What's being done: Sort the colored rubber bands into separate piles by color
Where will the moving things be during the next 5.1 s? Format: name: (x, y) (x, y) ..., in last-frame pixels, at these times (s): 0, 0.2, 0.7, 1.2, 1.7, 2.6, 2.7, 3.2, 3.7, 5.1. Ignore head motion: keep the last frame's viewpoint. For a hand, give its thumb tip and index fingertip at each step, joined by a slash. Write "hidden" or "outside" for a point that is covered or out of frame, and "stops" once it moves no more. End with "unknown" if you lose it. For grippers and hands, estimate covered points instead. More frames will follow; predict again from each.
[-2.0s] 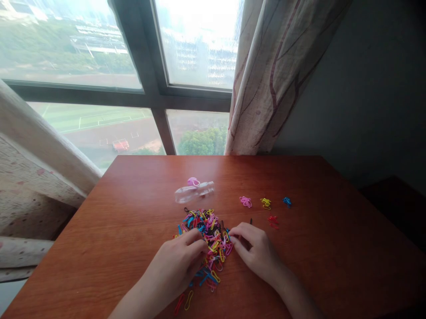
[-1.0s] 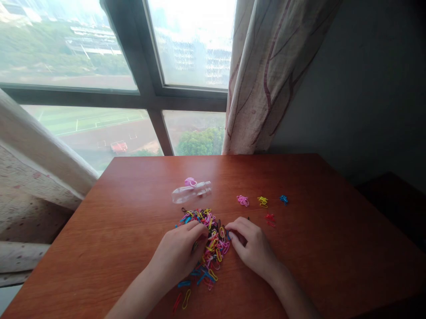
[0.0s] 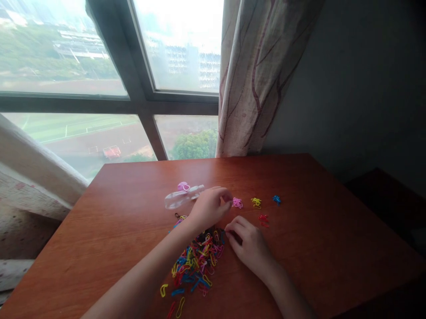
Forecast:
black rubber band: (224, 230) (224, 230) (257, 215) (242, 225) (241, 226) hidden hidden hidden hidden hidden
blue rubber band: hidden hidden hidden (223, 239) (223, 239) (223, 239) (223, 239) (223, 239) (222, 240) (278, 202)
left hand: (228, 203)/(231, 205) (236, 201)/(239, 200) (208, 217)/(212, 215) (193, 242)/(202, 235) (199, 239)/(211, 230) (194, 234)/(200, 236) (192, 233)/(199, 234) (184, 232)/(193, 232) (185, 236)/(189, 237) (188, 231)/(191, 233)
right hand: (231, 231)/(225, 235) (231, 232)/(225, 234) (263, 221)/(260, 222) (249, 227)/(245, 227) (248, 228)/(243, 229) (228, 236)/(222, 238) (227, 235)/(220, 237) (228, 235)/(219, 235) (227, 237)/(216, 235) (282, 204)/(281, 203)

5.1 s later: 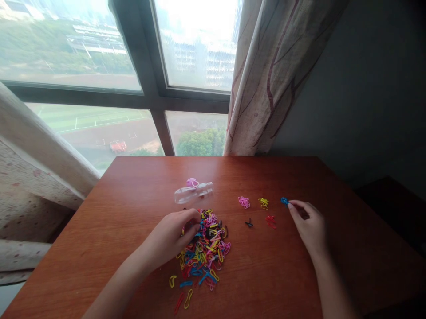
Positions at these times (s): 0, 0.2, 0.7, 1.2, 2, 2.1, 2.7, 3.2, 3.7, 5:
pink rubber band: hidden hidden hidden (213, 218) (236, 204) (242, 199) (247, 202) (247, 203) (245, 198) hidden
left hand: (197, 225)/(199, 228) (197, 226)/(200, 228) (195, 221)/(199, 223) (208, 219)/(215, 215) (231, 203)/(235, 206) (237, 199)/(241, 202) (241, 204)/(247, 206) (243, 203)/(246, 205) (238, 200)/(247, 199) (207, 222)/(213, 220)
right hand: (290, 205)/(289, 205) (291, 205)/(289, 205) (291, 203)/(289, 202) (288, 207)/(287, 202) (282, 209)/(277, 205) (281, 210)/(276, 206) (270, 211)/(266, 206) (250, 206)/(247, 206) (257, 210)/(252, 209) (235, 252)/(233, 254)

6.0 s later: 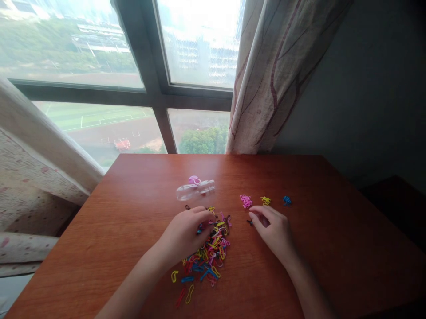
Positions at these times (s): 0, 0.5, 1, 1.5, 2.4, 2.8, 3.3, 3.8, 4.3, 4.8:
red rubber band: hidden hidden (210, 239) (245, 218) hidden hidden hidden hidden hidden hidden
black rubber band: (188, 207) (188, 207) (188, 207) (188, 207) hidden hidden (188, 207) (189, 213) (190, 211) (200, 209)
left hand: (210, 226)/(216, 227) (202, 232)/(208, 236) (202, 241)/(206, 245) (243, 221)/(243, 225) (229, 212)/(232, 216) (196, 216)/(199, 218) (186, 211)/(189, 211) (185, 220)/(187, 224) (188, 214)/(187, 219) (198, 225)/(201, 230)
right hand: (252, 213)/(249, 214) (245, 233)/(241, 237) (245, 233)/(242, 237) (251, 246)/(246, 249) (249, 246)/(244, 249) (242, 233)/(237, 237) (239, 233)/(233, 237) (239, 232)/(234, 236) (240, 232)/(235, 236) (243, 230)/(238, 234)

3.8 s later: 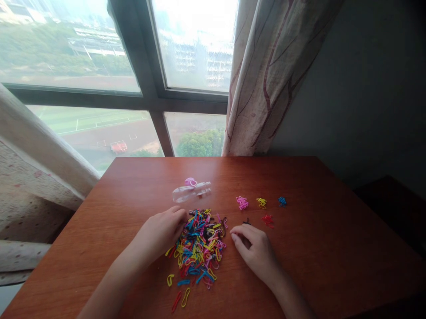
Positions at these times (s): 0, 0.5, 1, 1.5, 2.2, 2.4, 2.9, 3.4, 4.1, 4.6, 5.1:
black rubber band: (186, 215) (187, 214) (196, 212) (206, 215) (249, 223) hidden hidden hidden hidden hidden hidden
yellow rubber band: hidden hidden hidden hidden hidden hidden hidden (212, 244) (250, 215) (264, 202) hidden
left hand: (182, 223)/(184, 227) (184, 217)/(184, 221) (194, 227)/(197, 232) (201, 225)/(206, 229) (244, 218)/(249, 217) (233, 214)/(240, 213) (198, 220)/(203, 219) (199, 222)/(204, 222) (201, 223)/(206, 224) (199, 221)/(203, 221) (193, 221)/(199, 220)
right hand: (235, 234)/(230, 238) (236, 233)/(231, 238) (239, 232)/(234, 236) (239, 233)/(234, 237) (237, 244)/(231, 246) (237, 242)/(230, 243) (223, 244)/(217, 242) (217, 244)/(210, 245) (255, 214)/(253, 215) (268, 202)/(266, 201) (237, 232)/(232, 235)

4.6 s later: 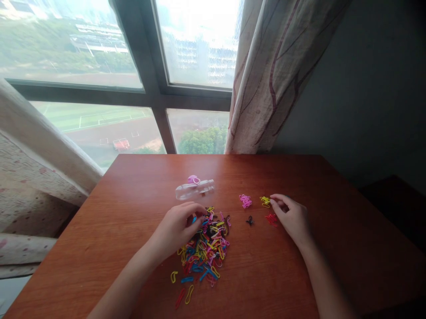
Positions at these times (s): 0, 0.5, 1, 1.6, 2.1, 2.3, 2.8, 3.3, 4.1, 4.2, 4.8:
black rubber band: hidden hidden hidden (197, 212) (235, 212) (249, 208) (251, 214) stops
yellow rubber band: hidden hidden hidden hidden hidden hidden hidden (222, 254) (257, 213) (268, 204) hidden
left hand: (202, 218)/(206, 219) (197, 218)/(202, 218) (192, 217)/(195, 219) (194, 223)/(197, 226) (232, 213)/(237, 215) (244, 211)/(250, 213) (230, 208)/(236, 207) (198, 219)/(200, 218) (199, 222)/(204, 221) stops
right hand: (272, 200)/(269, 199) (241, 230)/(235, 233) (235, 238)/(230, 241) (236, 238)/(231, 241) (234, 246)/(229, 248) (237, 250)/(230, 251) (238, 250)/(231, 252) (225, 261)/(225, 261) (263, 218)/(260, 220) (272, 206)/(270, 208) (272, 202)/(271, 204)

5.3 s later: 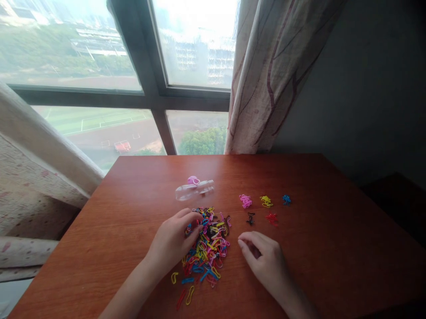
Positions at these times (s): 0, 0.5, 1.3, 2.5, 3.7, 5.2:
blue rubber band: hidden (202, 223) (222, 239) (288, 199) hidden hidden
left hand: (199, 225)/(204, 223) (200, 225)/(203, 223) (213, 238)/(219, 240) (206, 230)/(209, 231) (190, 256)/(196, 257) (199, 237)/(199, 243)
right hand: (242, 241)/(239, 246) (239, 247)/(237, 253) (229, 240)/(224, 238) (292, 201)/(291, 198) (244, 239)/(239, 240) (235, 244)/(230, 243)

